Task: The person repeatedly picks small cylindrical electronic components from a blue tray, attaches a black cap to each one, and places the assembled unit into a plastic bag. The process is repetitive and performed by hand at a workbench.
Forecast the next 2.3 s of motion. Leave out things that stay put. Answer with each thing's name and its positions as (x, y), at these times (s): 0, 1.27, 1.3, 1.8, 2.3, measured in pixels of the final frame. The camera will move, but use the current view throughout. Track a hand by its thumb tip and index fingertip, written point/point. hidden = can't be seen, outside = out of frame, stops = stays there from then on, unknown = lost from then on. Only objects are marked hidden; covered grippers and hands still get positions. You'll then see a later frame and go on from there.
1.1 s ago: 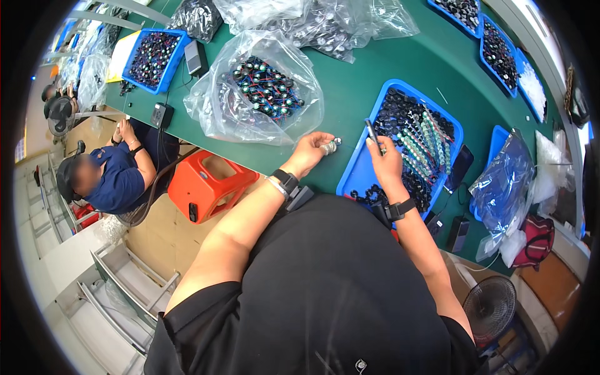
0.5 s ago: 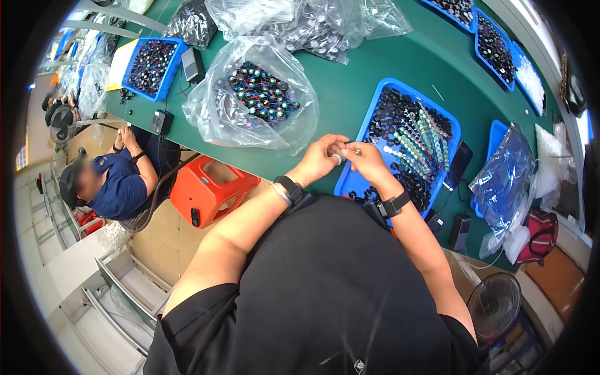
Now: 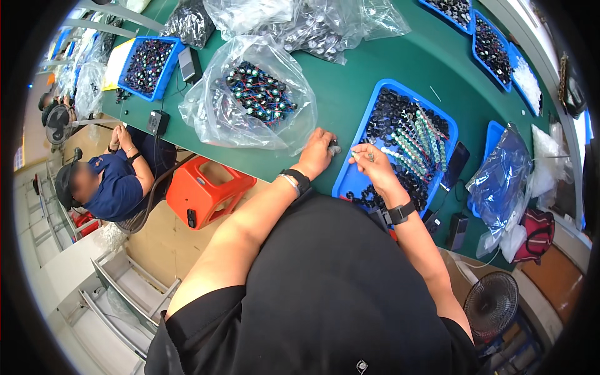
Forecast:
slim metal hand tool: (366, 156) (374, 154) (373, 154) (363, 145) (336, 154)
small round black component: (335, 143) (325, 151) stops
left hand: (334, 150)/(335, 136) (327, 150)/(328, 146) (326, 151)/(326, 147) (319, 148)/(322, 136) (322, 155)/(324, 142)
right hand: (355, 154)/(352, 150) (367, 155)/(374, 150) (368, 157)/(376, 152) (366, 158)/(369, 152) (340, 161)/(340, 153)

